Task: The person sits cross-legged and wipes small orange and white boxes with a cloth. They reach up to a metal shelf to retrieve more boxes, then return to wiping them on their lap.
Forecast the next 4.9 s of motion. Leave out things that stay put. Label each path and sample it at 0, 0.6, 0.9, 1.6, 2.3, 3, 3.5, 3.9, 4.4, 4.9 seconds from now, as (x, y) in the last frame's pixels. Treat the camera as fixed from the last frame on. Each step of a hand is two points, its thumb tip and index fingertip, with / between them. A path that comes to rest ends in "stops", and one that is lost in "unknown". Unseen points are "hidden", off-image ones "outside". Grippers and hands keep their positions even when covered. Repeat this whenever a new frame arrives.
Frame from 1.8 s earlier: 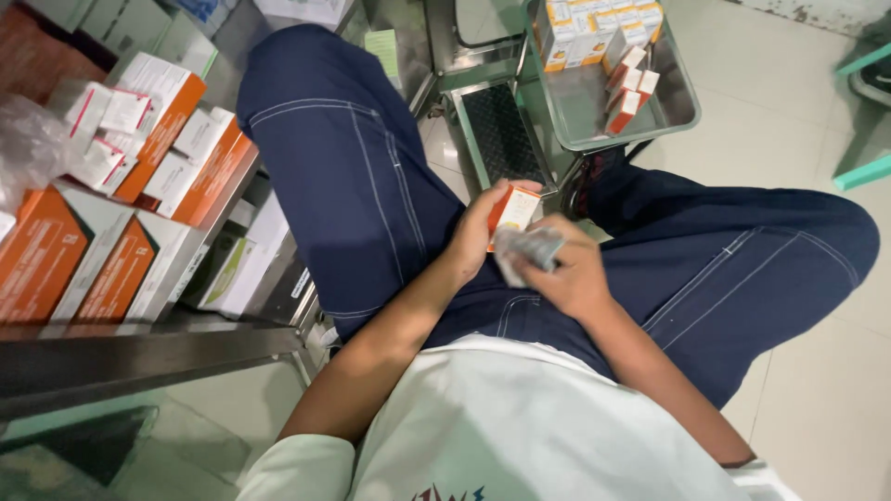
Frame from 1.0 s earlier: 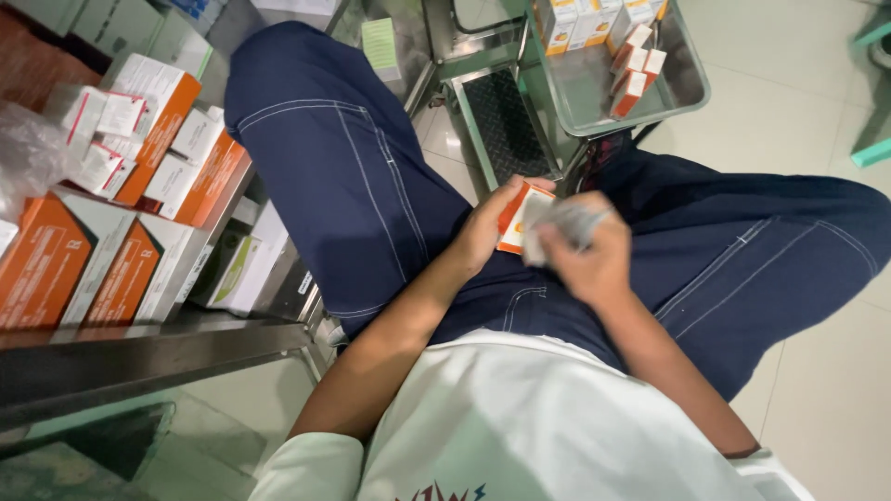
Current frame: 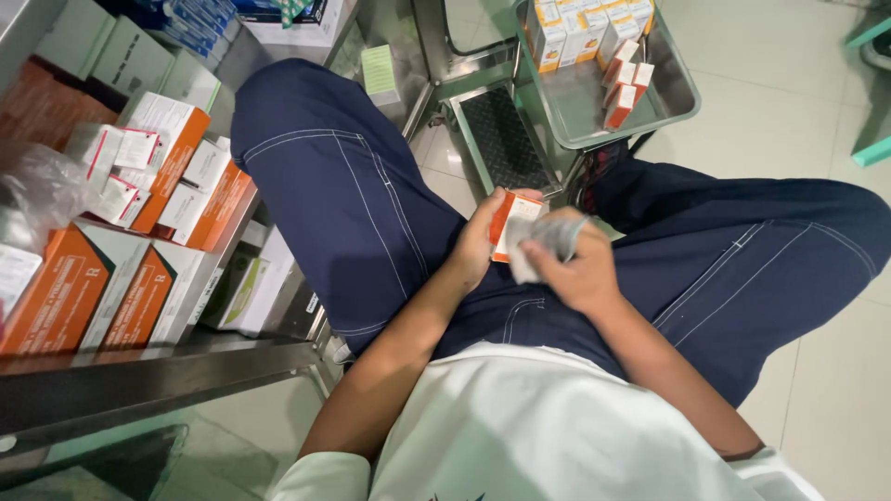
grey checked cloth: (543, 241) (554, 235) (561, 226) (539, 241) (524, 260) (530, 256) (526, 254) (534, 249) (558, 232) (572, 222)
left hand: (499, 189)/(536, 192) (509, 195)/(539, 194) (521, 200)/(539, 190) (504, 193)/(510, 192) (502, 196)/(516, 191) (501, 198)/(513, 192) (494, 196)/(507, 190) (498, 197)/(510, 190) (511, 197)/(519, 191) (525, 199)/(526, 189)
right hand: (525, 246)/(534, 246) (538, 238)/(544, 242) (541, 230)/(544, 227) (530, 241)/(537, 244) (514, 265)/(516, 257) (519, 258)/(524, 259) (519, 258)/(523, 261) (526, 251)/(532, 258) (548, 235)/(552, 242) (554, 223)/(556, 224)

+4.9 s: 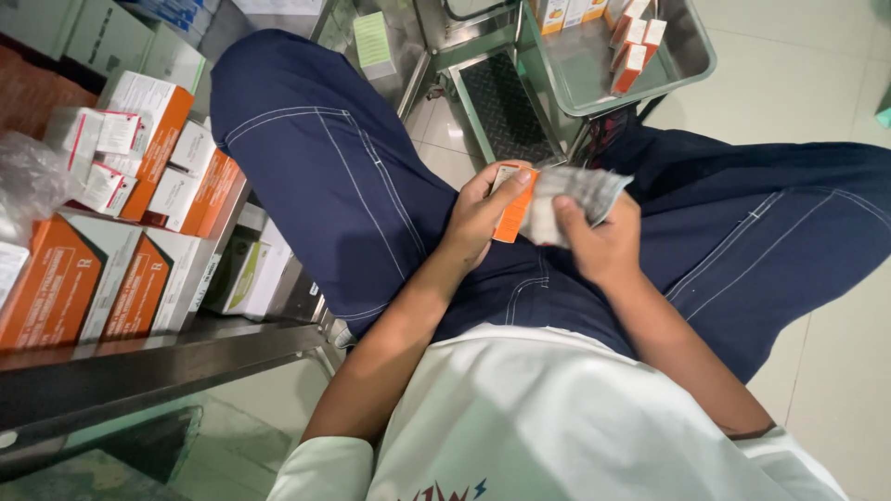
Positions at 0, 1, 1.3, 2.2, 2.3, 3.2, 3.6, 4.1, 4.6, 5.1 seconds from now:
small orange and white medicine box: (512, 205) (510, 204) (508, 210) (517, 215) (523, 221) (520, 246) (523, 246) (523, 249) (526, 243) (517, 239)
grey checked cloth: (574, 199) (545, 223) (565, 202) (590, 209) (585, 212) (563, 232) (561, 232) (560, 239) (561, 230) (576, 215)
left hand: (525, 176)/(526, 164) (504, 163)/(520, 177) (508, 170)/(532, 171) (505, 203)/(539, 173) (510, 210)/(542, 182) (540, 201)/(528, 210) (541, 190)/(532, 215) (541, 187)/(528, 221) (541, 184)/(533, 221) (513, 175)/(530, 210)
right hand: (555, 200)/(556, 201) (532, 221)/(542, 228) (546, 204)/(549, 201) (589, 211)/(564, 187) (570, 201)/(550, 194) (541, 252)/(536, 223) (543, 251)/(536, 223) (545, 257)/(538, 234) (548, 244)/(539, 227) (560, 220)/(543, 207)

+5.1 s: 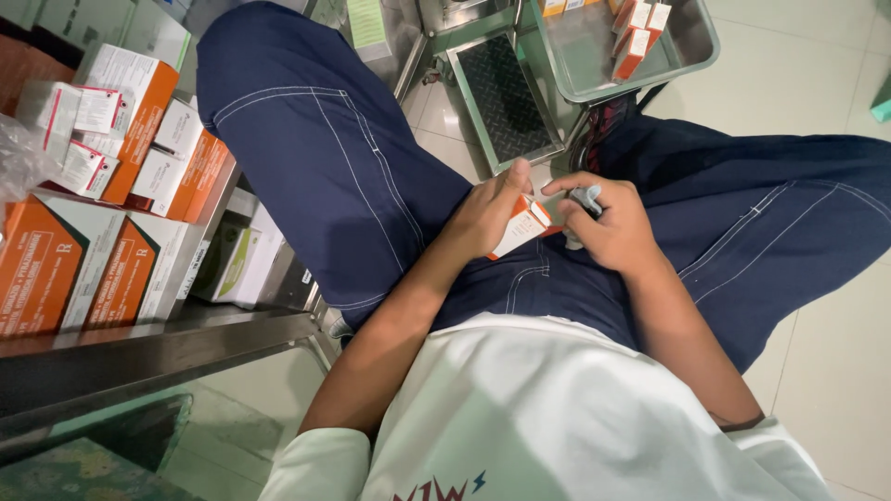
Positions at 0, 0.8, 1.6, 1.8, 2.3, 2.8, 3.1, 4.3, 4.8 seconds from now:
small orange and white medicine box: (522, 227) (522, 225) (512, 226) (511, 226) (511, 227) (512, 226) (518, 204) (534, 168) (539, 191)
grey checked cloth: (583, 203) (587, 206) (581, 211) (577, 211) (574, 212) (573, 205) (562, 209) (587, 195) (586, 196)
left hand: (521, 160)/(535, 198) (528, 180)/(548, 188) (511, 190)/(543, 185) (506, 191)/(536, 186) (507, 195)/(535, 190) (506, 195)/(530, 192) (510, 165)/(524, 159) (537, 211)/(531, 127) (532, 232)/(547, 147)
right hand: (567, 209)/(550, 195) (553, 198)/(549, 197) (543, 213)/(542, 200) (539, 212)/(538, 199) (538, 212)/(534, 203) (537, 207)/(536, 185) (528, 234)/(543, 219) (571, 180)/(564, 186) (601, 199)/(585, 157)

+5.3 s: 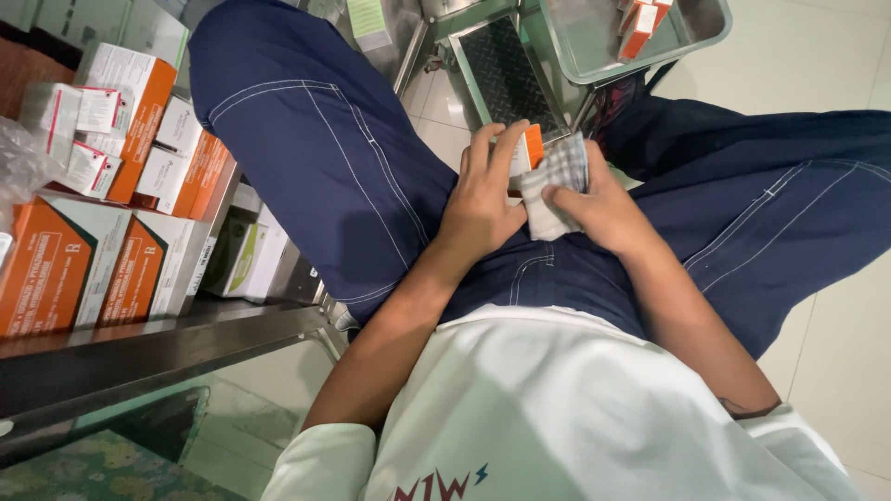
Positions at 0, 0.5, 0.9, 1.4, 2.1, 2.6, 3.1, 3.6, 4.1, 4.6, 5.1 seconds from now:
small orange and white medicine box: (526, 152) (537, 170) (536, 172) (553, 176) (563, 186) (561, 188) (547, 164) (544, 159) (546, 158) (551, 176) (544, 181)
grey checked cloth: (555, 185) (594, 149) (584, 163) (608, 156) (624, 153) (619, 154) (611, 151) (621, 167) (618, 159) (616, 149) (601, 154)
left hand: (520, 200)/(526, 118) (531, 208)/(542, 126) (536, 209)/(544, 129) (557, 223)/(550, 130) (563, 232)/(560, 140) (558, 233)/(556, 142) (550, 210)/(527, 127) (545, 198)/(527, 133) (545, 197)/(524, 132) (552, 216)/(531, 138) (553, 218)/(543, 135)
right hand: (542, 195)/(553, 156) (571, 148)/(592, 139) (566, 181)/(573, 160) (588, 157)/(601, 144) (605, 154)/(618, 143) (603, 158)/(611, 145) (591, 154)/(601, 145) (600, 179)/(608, 153) (592, 166)/(611, 140) (590, 155)/(607, 140) (582, 159)/(595, 148)

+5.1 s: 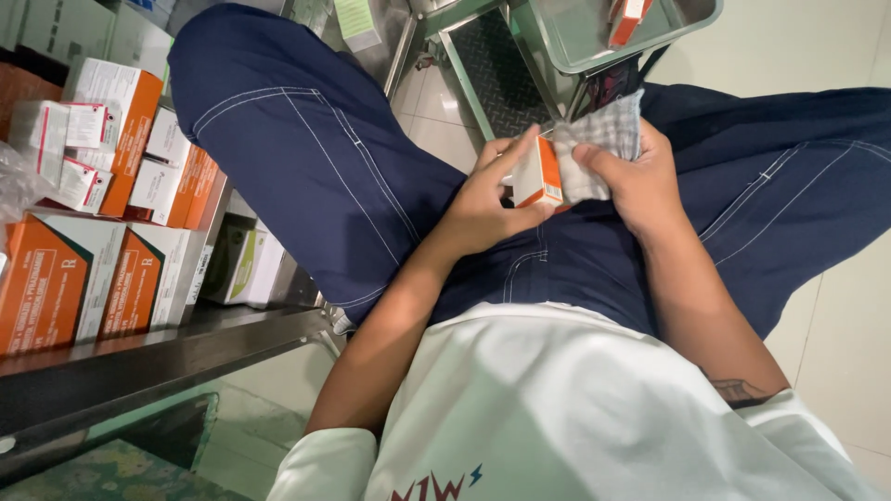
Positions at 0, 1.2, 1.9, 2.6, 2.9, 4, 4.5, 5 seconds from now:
small orange and white medicine box: (539, 175) (524, 165) (523, 165) (520, 161) (515, 156) (496, 155) (500, 158) (498, 167)
grey checked cloth: (596, 145) (598, 149) (587, 157) (590, 153) (597, 148) (538, 207) (546, 212) (560, 191)
left hand: (549, 212)/(536, 128) (527, 189)/(525, 138) (517, 178)/(526, 137) (517, 181)/(523, 136) (531, 177)/(524, 132) (491, 130)/(483, 133) (497, 136)/(486, 137) (494, 151)/(492, 147)
right hand: (576, 151)/(589, 139) (579, 163)/(590, 147) (573, 171)/(573, 149) (570, 156)/(579, 147) (574, 153)/(587, 144) (521, 213)/(521, 192) (532, 210)/(531, 192) (557, 200)/(565, 175)

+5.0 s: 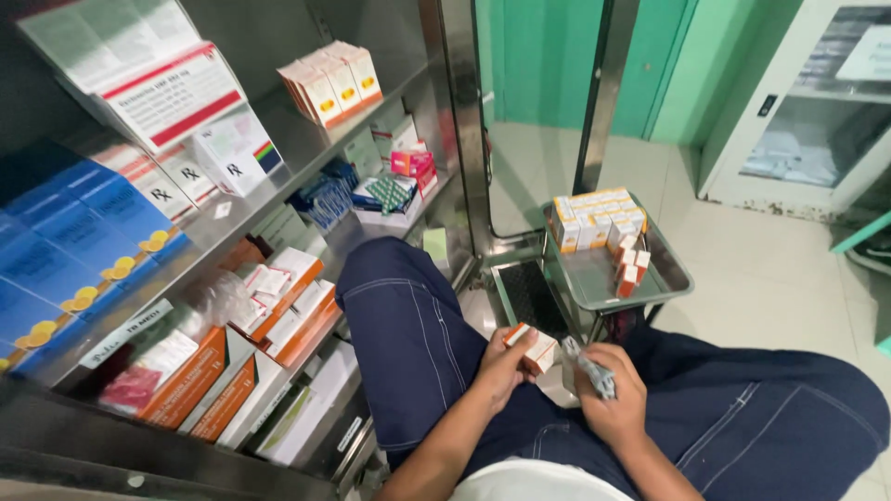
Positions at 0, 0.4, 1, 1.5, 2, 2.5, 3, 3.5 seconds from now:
small orange and white medicine box: (532, 348) (534, 351) (531, 352) (530, 355) (538, 363) (533, 352) (517, 336) (431, 205)
grey checked cloth: (581, 370) (567, 383) (567, 374) (579, 368) (587, 362) (583, 360) (603, 356) (624, 323)
left hand: (530, 335)/(527, 333) (529, 337)/(528, 336) (528, 338)/(527, 338) (529, 341)/(533, 342) (535, 349)/(540, 347) (518, 341)/(526, 336) (515, 347)/(515, 323) (434, 208)/(427, 188)
right hand: (579, 377)/(584, 357) (564, 390)/(561, 368) (567, 377)/(570, 361) (571, 372)/(577, 357) (580, 368)/(583, 358) (576, 366)/(577, 357) (596, 359)/(601, 351) (615, 323)/(629, 322)

